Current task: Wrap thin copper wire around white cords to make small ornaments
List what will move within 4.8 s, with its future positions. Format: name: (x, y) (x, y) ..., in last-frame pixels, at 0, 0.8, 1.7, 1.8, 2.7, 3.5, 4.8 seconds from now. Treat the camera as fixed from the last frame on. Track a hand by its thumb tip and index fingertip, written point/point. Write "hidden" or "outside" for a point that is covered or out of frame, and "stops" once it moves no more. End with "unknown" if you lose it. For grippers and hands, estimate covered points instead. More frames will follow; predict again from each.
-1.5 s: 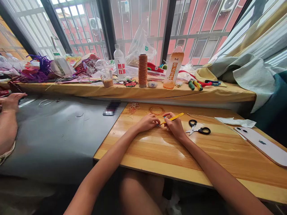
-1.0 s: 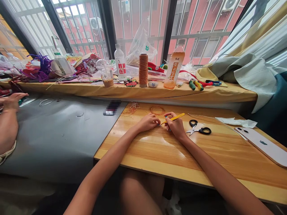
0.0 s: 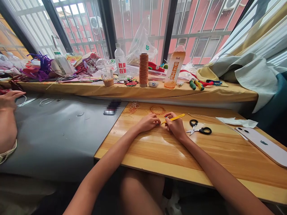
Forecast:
left hand: (158, 123)/(160, 125) (157, 123)/(160, 125) (153, 120)/(159, 123) (155, 122)/(160, 125) (156, 123)/(161, 126) (158, 124)/(161, 127) (156, 118)/(159, 116)
right hand: (167, 119)/(165, 117) (164, 120)/(163, 118) (167, 118)/(165, 117) (166, 119)/(164, 118) (166, 120)/(164, 119) (165, 119)/(163, 120) (163, 120)/(160, 120)

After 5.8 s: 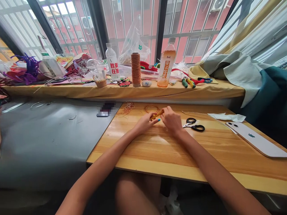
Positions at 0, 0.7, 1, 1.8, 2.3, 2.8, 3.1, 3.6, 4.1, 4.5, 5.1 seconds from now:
yellow tweezers: (157, 115) (134, 116) (135, 108) (126, 121) (119, 131) stops
length of white cord: (194, 112) (204, 104) (191, 93) (164, 113) (156, 114) (154, 114) (152, 115) (154, 118) stops
left hand: (157, 120)/(157, 115) (127, 115)/(129, 117) (129, 112)/(132, 113) (150, 137)/(153, 140) (151, 109)/(155, 108) (147, 107)/(150, 109) (153, 112)/(153, 118) (154, 118)/(155, 121) stops
right hand: (162, 114)/(162, 111) (204, 105)/(200, 105) (191, 93)/(187, 93) (159, 111)/(157, 109) (157, 115)/(154, 110) (161, 112)/(161, 113) (160, 113)/(158, 111) (158, 115)/(158, 110) (157, 114)/(156, 114) (157, 113)/(154, 114) (157, 115)/(153, 116)

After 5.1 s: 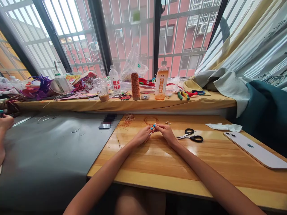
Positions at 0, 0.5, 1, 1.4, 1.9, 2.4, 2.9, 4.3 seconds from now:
length of white cord: (152, 130) (158, 125) (158, 125) (161, 127) (163, 127) (164, 127) (162, 128) (163, 136)
left hand: (153, 128)/(153, 133) (152, 128)/(153, 134) (150, 129)/(152, 128) (154, 133)/(156, 138) (156, 132)/(158, 135) (160, 135)/(159, 138) (162, 137)/(158, 138) (164, 135)/(163, 139)
right hand: (155, 126)/(152, 128) (163, 120)/(162, 122) (166, 119)/(163, 121) (167, 120)/(165, 122) (168, 120)/(166, 121) (168, 120)/(166, 121) (165, 120)/(164, 120) (156, 123)/(155, 127)

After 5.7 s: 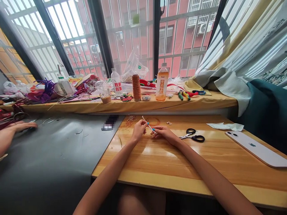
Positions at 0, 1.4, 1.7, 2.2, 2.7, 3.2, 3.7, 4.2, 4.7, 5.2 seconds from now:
length of white cord: (149, 125) (157, 127) (154, 129) (152, 134) (152, 134) (152, 134) (154, 128) (154, 129) (154, 130) (155, 127)
left hand: (148, 124)/(148, 124) (156, 130)/(157, 129) (153, 125)/(154, 127) (153, 128)/(155, 128) (151, 131)/(156, 127) (150, 131)/(155, 129) (153, 130)/(153, 130) (154, 130)/(153, 129) (155, 131)/(157, 131) (154, 130)/(156, 128)
right hand: (153, 129)/(151, 130) (159, 124)/(157, 123) (155, 126)/(153, 125) (155, 127)/(155, 127) (158, 125)/(157, 126) (157, 126)/(157, 125) (155, 127)/(154, 126) (155, 128)/(152, 127) (156, 126)/(154, 125) (156, 124)/(156, 128)

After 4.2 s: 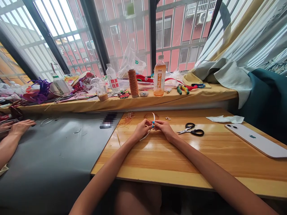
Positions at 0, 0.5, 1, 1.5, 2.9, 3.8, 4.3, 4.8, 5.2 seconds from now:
length of white cord: (152, 125) (153, 126) (153, 123) (154, 122) (153, 123) (151, 123) (152, 133) (151, 132) (151, 125)
right hand: (153, 123)/(151, 123) (154, 122)/(152, 121) (154, 120)/(155, 124) (153, 123)/(154, 127) (154, 124)/(156, 127) (152, 123)/(151, 127) (152, 126)/(153, 129) (152, 127)/(153, 131) (152, 126)/(150, 122)

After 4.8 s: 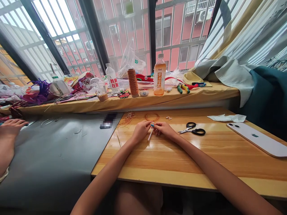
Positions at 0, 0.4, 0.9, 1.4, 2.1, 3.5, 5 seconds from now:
length of white cord: (151, 132) (151, 125) (151, 127) (153, 126) (153, 127) (152, 125) (151, 128)
right hand: (152, 127)/(154, 130) (152, 126)/(150, 122) (153, 125)/(151, 126) (155, 123)/(153, 123) (153, 124)/(153, 125) (153, 125)/(153, 123) (154, 128)/(154, 131)

